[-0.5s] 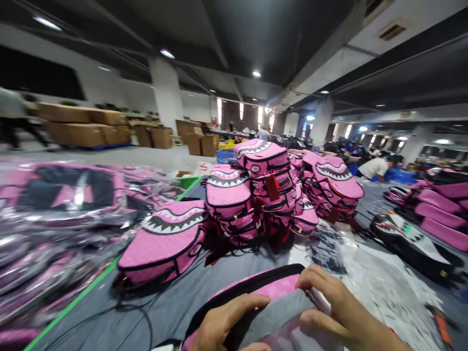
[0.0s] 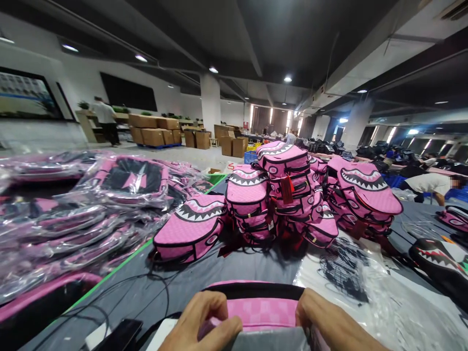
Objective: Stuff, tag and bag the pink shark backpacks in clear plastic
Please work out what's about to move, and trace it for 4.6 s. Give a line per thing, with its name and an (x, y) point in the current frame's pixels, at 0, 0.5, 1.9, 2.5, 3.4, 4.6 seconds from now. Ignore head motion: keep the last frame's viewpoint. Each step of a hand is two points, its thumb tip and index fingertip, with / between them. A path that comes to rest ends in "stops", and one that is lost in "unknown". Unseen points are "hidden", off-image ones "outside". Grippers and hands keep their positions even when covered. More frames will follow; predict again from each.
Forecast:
pink shark backpack: (249, 317) (253, 323) (254, 335) outside (245, 343) (261, 342)
translucent white wrapping sheet: (267, 340) (260, 346) (269, 280) (272, 325) (261, 349) (261, 340)
right hand: (289, 343)/(301, 333) outside/(304, 332) (300, 298)/(303, 290) outside/(302, 346) (274, 338)/(298, 331) (275, 347)/(289, 336)

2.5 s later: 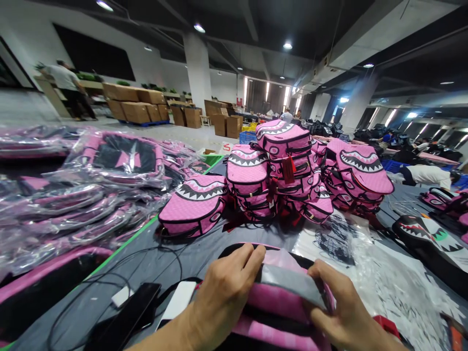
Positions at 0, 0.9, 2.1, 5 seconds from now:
pink shark backpack: (267, 307) (266, 290) (280, 290) hidden
translucent white wrapping sheet: (287, 278) (281, 293) (280, 287) hidden
left hand: (245, 263)/(266, 258) (254, 297)/(247, 294) (262, 275)/(253, 280) unknown
right hand: (319, 297)/(312, 291) (292, 285)/(308, 281) (293, 291)/(300, 285) unknown

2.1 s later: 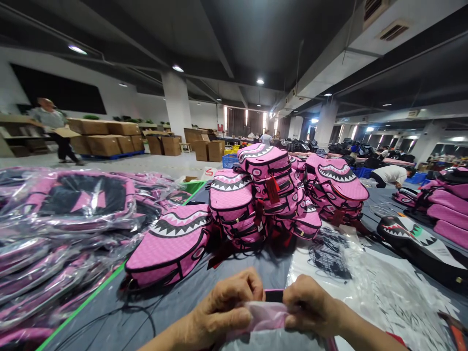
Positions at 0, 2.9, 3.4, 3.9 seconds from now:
pink shark backpack: (271, 330) hidden (262, 292) (248, 286)
translucent white wrapping sheet: (271, 327) hidden (267, 287) (252, 292)

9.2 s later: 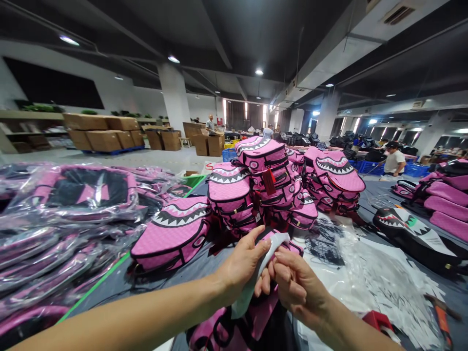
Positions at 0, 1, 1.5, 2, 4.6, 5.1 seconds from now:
pink shark backpack: (245, 310) (250, 270) (239, 260) (232, 261) (225, 252) (225, 252)
translucent white wrapping sheet: (257, 269) (259, 231) (227, 239) (221, 230) (222, 219) (222, 219)
left hand: (275, 235)/(266, 228) (234, 249)/(257, 227) (217, 244)/(227, 227) (213, 254)/(219, 233) (262, 339)/(275, 334) (312, 346)/(308, 301)
right hand: (276, 252)/(281, 273) (262, 285)/(264, 254) unknown

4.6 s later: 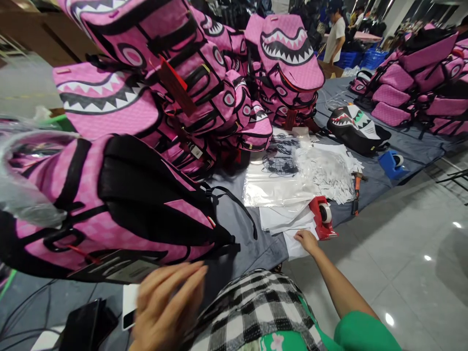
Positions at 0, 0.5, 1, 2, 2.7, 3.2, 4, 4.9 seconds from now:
translucent white wrapping sheet: (298, 242) (294, 241) (231, 223) (189, 244) (85, 278) (96, 279) (90, 253) (74, 278)
left hand: (204, 273)/(212, 269) (263, 246)/(260, 216) (225, 240)/(234, 233) (66, 275)/(95, 274) (53, 294)/(93, 277) (18, 248)/(17, 246) (24, 238)/(54, 237) outside
right hand: (295, 235)/(295, 240) (274, 213)/(278, 218) (248, 221)/(240, 217) (197, 229)/(210, 229) (113, 217)/(148, 224) (67, 224)/(132, 224) (114, 211)/(123, 216) (22, 233)/(32, 243)

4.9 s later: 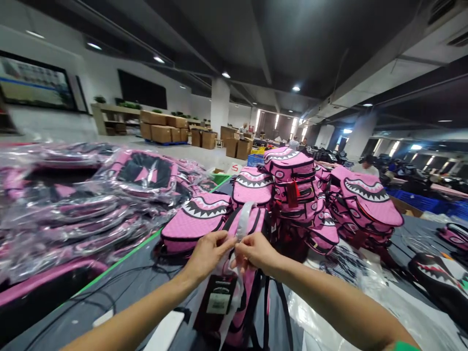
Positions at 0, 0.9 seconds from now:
left hand: (237, 238)/(224, 250) (227, 252)/(225, 261)
right hand: (232, 248)/(238, 257) (238, 241)/(230, 238)

